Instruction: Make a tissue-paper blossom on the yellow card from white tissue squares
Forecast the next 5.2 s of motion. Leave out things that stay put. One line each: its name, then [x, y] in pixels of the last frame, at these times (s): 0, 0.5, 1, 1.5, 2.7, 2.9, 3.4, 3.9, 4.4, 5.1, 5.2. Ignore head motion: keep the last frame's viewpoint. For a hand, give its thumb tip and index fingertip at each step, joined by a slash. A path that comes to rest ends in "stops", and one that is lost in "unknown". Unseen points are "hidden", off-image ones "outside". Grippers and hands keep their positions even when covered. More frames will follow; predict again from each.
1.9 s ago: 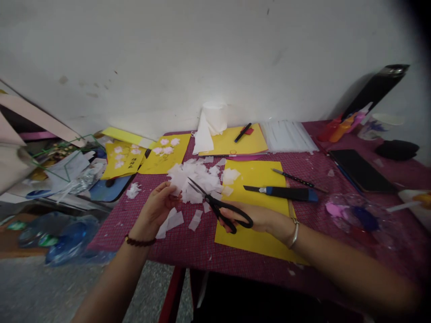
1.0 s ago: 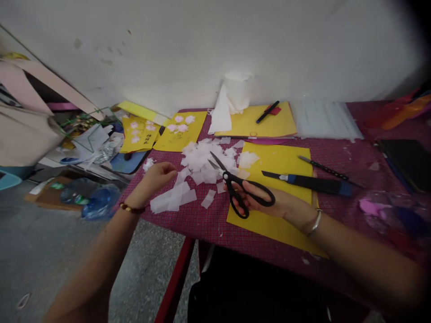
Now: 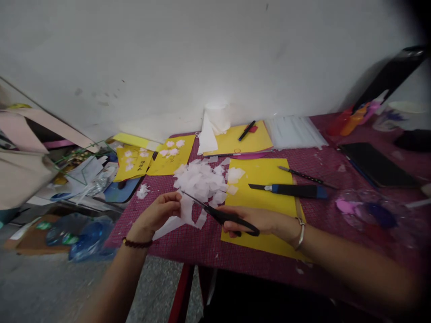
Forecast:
black-handled scissors: [213, 213] [216, 207] [219, 199] [217, 205] [219, 201] [217, 203] [220, 196] [220, 200] [218, 203] stops
white tissue strip: [187, 207] [188, 203] [183, 185] [181, 187] [183, 176] [184, 181] [189, 184] hidden hidden hidden hidden
white tissue strip: hidden [175, 216] [175, 216] [175, 216] hidden hidden hidden [168, 217] [159, 211] [186, 195] [188, 199]
left hand: [183, 206]/[183, 204] [188, 195]/[186, 197] [186, 192]/[182, 191] [187, 186]/[183, 184] [189, 185]/[183, 185] [195, 187]/[191, 187] [198, 186]/[195, 184] [172, 213]/[173, 207] [168, 208]/[166, 206] [193, 196]/[191, 178] [196, 194]/[194, 177]
right hand: [222, 229]/[212, 219] [223, 219]/[215, 217] [225, 208]/[227, 216] [226, 213]/[229, 223] [225, 209]/[227, 216] [223, 212]/[226, 219] [226, 201]/[226, 211] [228, 205]/[227, 221] [227, 212]/[224, 218] [224, 224]/[217, 221] [224, 221]/[220, 220]

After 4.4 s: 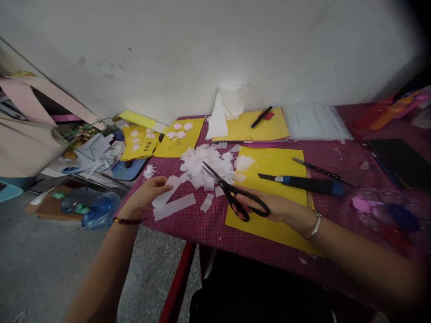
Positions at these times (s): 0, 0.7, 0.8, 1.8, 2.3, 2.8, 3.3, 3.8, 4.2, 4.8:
black-handled scissors: [226, 188] [225, 192] [226, 191] [228, 190] [229, 192] [229, 186] [232, 187] [234, 188] [232, 198] [228, 191]
white tissue strip: [166, 191] [196, 176] [198, 180] [192, 177] [193, 177] [202, 176] [201, 205] [203, 206] [187, 173] [199, 173]
left hand: [175, 189]/[172, 187] [201, 179]/[200, 161] [204, 178]/[203, 160] [197, 173]/[191, 172] [196, 174]/[191, 173] [203, 176]/[199, 174] [193, 169]/[189, 170] [195, 214]/[203, 207] [187, 180]/[185, 172] [204, 178]/[200, 158]
right hand: [236, 198]/[231, 204] [233, 209]/[224, 205] [234, 206]/[227, 205] [236, 203]/[235, 206] [239, 205]/[233, 208] [235, 195]/[237, 202] [239, 196]/[239, 204] [240, 197]/[241, 208] [238, 214]/[232, 209] [235, 205]/[235, 209]

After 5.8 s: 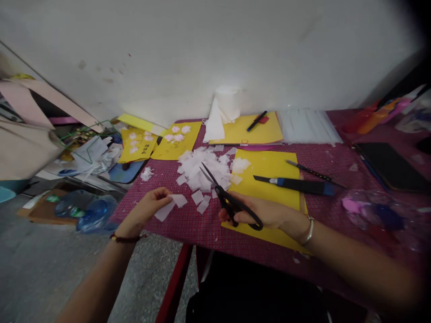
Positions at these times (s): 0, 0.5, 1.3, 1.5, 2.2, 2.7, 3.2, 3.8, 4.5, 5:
black-handled scissors: [224, 195] [221, 202] [221, 197] [221, 192] [221, 197] [222, 195] [222, 193] [222, 194] [227, 181] [246, 157]
long white tissue strip: [168, 205] [165, 184] [190, 184] [188, 188] [188, 183] [198, 182] [186, 168] [200, 178] hidden hidden
left hand: [175, 200]/[171, 199] [175, 184]/[169, 184] [197, 179]/[189, 181] [190, 182]/[188, 183] [188, 182]/[182, 182] [197, 182]/[191, 181] [186, 179]/[185, 176] [199, 182]/[196, 182] [193, 179]/[196, 176] [202, 168]/[202, 161]
right hand: [232, 224]/[222, 208] [226, 214]/[217, 203] [225, 208]/[216, 199] [226, 204]/[218, 199] [228, 208]/[218, 206] [227, 206]/[221, 204] [228, 203]/[225, 207] [224, 205]/[223, 206] [246, 187]/[230, 196] [264, 173]/[247, 168]

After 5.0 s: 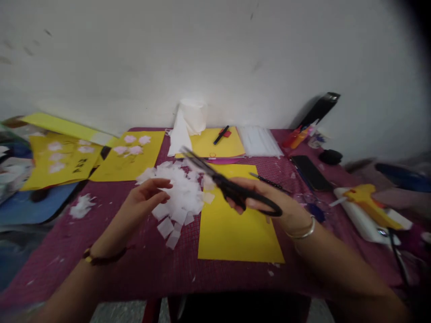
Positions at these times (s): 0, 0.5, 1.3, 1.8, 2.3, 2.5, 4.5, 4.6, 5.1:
black-handled scissors: [226, 184] [229, 172] [232, 161] [234, 154] stops
left hand: [171, 192]/[171, 182] [166, 194]/[167, 194] [160, 164]/[158, 170] [137, 213]/[135, 214] [176, 210]/[177, 218] [170, 193]/[170, 199] [137, 174]/[141, 175] [139, 174]/[142, 175] [143, 176]/[145, 176]

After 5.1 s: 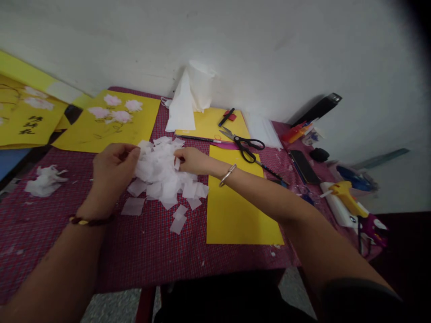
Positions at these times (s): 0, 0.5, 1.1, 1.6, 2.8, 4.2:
black and blue utility knife: [251, 188] [251, 188] [251, 188] [251, 188] [251, 188] [294, 182]
left hand: [137, 151]/[138, 151] [138, 151]/[140, 153] [130, 149]/[133, 152] [134, 149]/[134, 145] [116, 140]/[127, 151] [190, 172]/[192, 159]
right hand: [183, 167]/[177, 168] [204, 191]/[192, 183] [175, 163]/[169, 163] [194, 202]/[189, 201] [137, 205]/[132, 205] [281, 192]/[272, 187]

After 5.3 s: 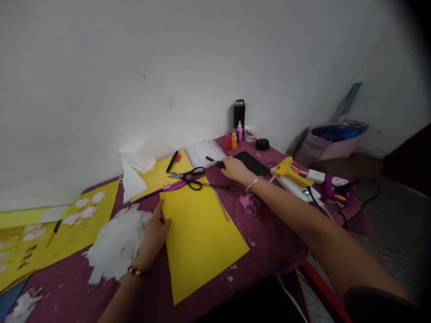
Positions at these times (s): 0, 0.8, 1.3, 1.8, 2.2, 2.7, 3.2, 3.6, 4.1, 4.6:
black-handled scissors: [185, 177] [186, 177] [195, 157] stops
black dotted brush pen: [220, 187] [220, 187] [220, 187] [217, 184] [208, 193] [218, 184] [218, 189] [216, 187] [207, 203] [207, 203]
right hand: [223, 168]/[223, 164] [192, 183]/[192, 176] [199, 161]/[200, 156] [219, 186]/[219, 185] [205, 194]/[200, 189] [217, 181]/[214, 184] [219, 176]/[217, 185] [213, 180]/[214, 186] [210, 209]/[201, 207] [209, 211]/[203, 211]

